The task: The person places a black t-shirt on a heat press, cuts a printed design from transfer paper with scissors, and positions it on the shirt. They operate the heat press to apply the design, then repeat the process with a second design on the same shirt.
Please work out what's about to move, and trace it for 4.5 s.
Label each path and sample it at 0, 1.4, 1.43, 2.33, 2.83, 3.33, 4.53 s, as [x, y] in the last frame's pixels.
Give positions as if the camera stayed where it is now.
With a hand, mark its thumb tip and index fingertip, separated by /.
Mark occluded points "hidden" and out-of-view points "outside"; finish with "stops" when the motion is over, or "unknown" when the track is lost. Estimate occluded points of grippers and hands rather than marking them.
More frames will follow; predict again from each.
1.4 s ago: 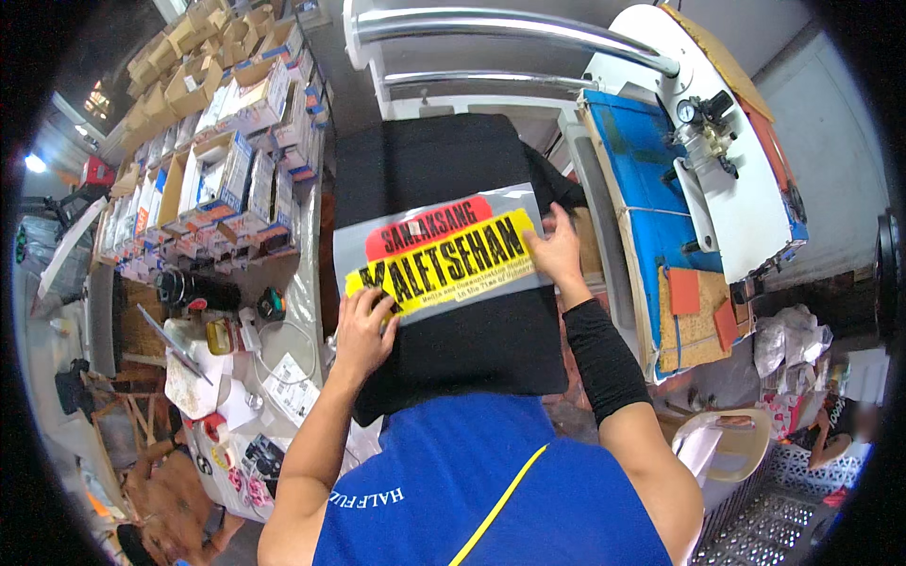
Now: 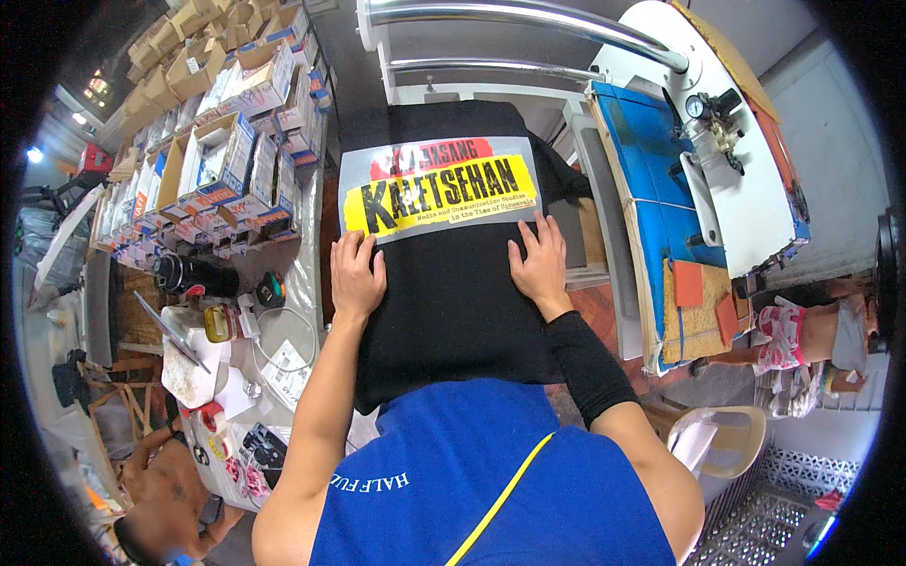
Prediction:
left hand: [379, 254]/[371, 237] [374, 260]/[364, 242] [374, 260]/[364, 242] [377, 260]/[366, 242] [377, 261]/[367, 243] [368, 253]/[363, 237] [275, 218]/[287, 211]
right hand: [514, 244]/[528, 222] [516, 245]/[534, 225] [516, 245]/[534, 225] [519, 243]/[535, 224] [517, 244]/[534, 225] [519, 240]/[533, 225] [585, 181]/[584, 172]

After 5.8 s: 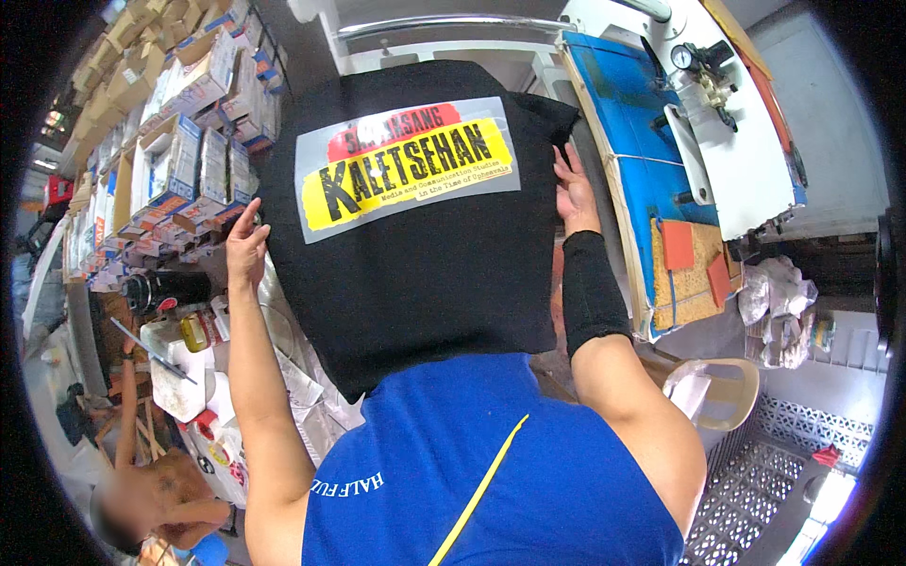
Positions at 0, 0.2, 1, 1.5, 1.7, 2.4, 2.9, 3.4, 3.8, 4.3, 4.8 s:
left hand: [267, 226]/[255, 201] [279, 230]/[275, 216] [333, 243]/[321, 229] [293, 208]/[307, 217] [293, 203]/[311, 203] [272, 231]/[262, 202] [268, 225]/[253, 194] [263, 230]/[244, 193] [263, 231]/[247, 193] [285, 236]/[281, 219] [337, 250]/[319, 227]
right hand: [556, 164]/[565, 142] [550, 175]/[554, 165] [503, 217]/[509, 190] [529, 165]/[512, 176] [530, 162]/[516, 168] [556, 165]/[569, 136] [558, 165]/[570, 134] [555, 171]/[566, 137] [559, 172]/[566, 139] [541, 181]/[542, 167] [764, 225]/[765, 222]

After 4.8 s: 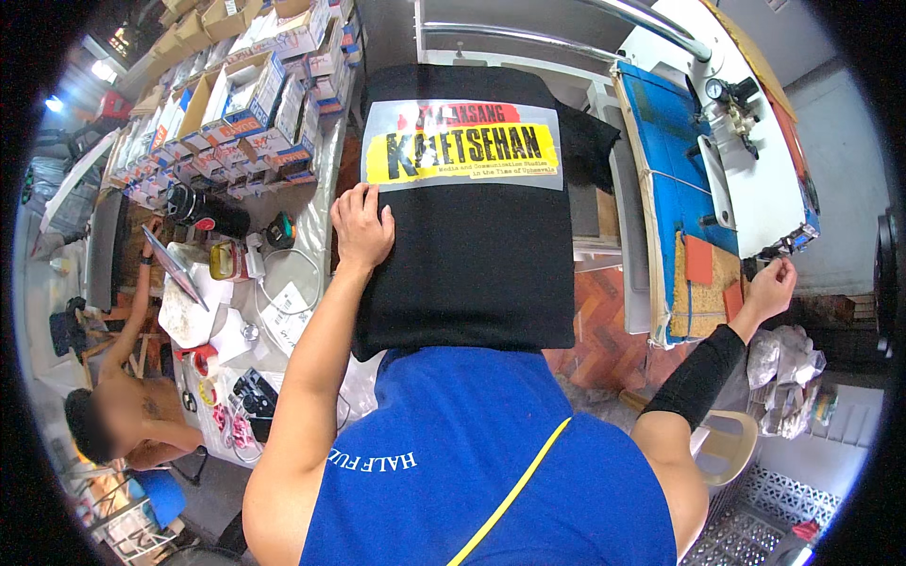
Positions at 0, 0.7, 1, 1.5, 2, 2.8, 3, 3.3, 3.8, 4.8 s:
white and blue heat press head: [711, 181] [709, 186] [709, 186] [709, 186] [709, 186] [709, 186] [709, 186] [709, 186] [709, 186] [658, 181]
left hand: [386, 210]/[375, 185] [385, 205]/[374, 182] [386, 206]/[374, 182] [386, 206]/[372, 182] [358, 171]/[352, 170] [327, 179]/[322, 153] [324, 182]/[318, 152] [319, 183]/[313, 152] [319, 180]/[314, 159] [372, 343]/[375, 339]
right hand: [779, 255]/[781, 254] [532, 200]/[553, 179] [529, 202]/[553, 181] [530, 203]/[552, 182] [569, 174]/[576, 180] [582, 163]/[571, 163] [592, 163]/[597, 148] [590, 175]/[597, 154] [587, 186]/[591, 175] [686, 245]/[701, 237]

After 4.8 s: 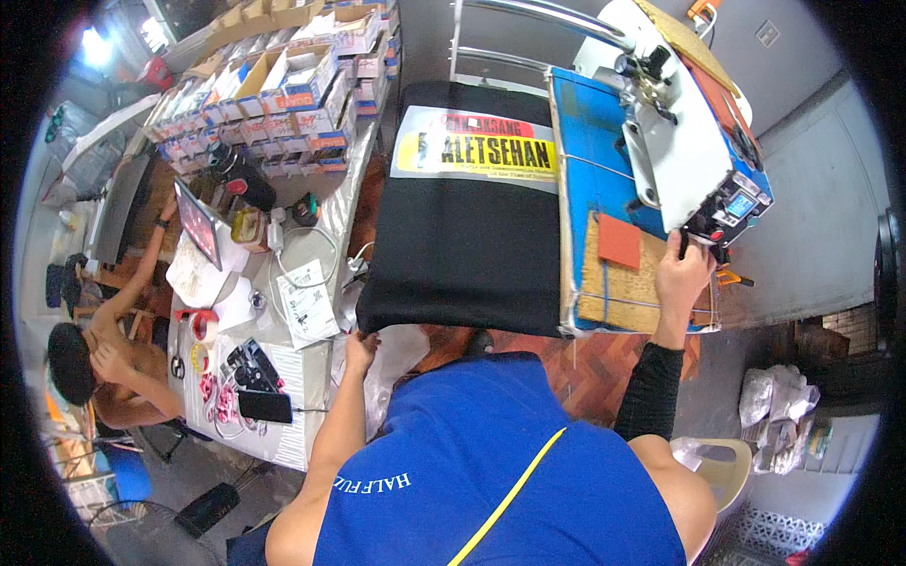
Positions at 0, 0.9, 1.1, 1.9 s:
white and blue heat press head: [648, 184] [494, 199] [496, 199] [539, 303]
left hand: [374, 335]/[377, 332] [395, 417]/[394, 416] [394, 442]/[396, 444] [481, 472]/[481, 471]
right hand: [674, 234]/[687, 229] [515, 202]/[611, 149] [518, 195]/[613, 142] [464, 229]/[441, 194]

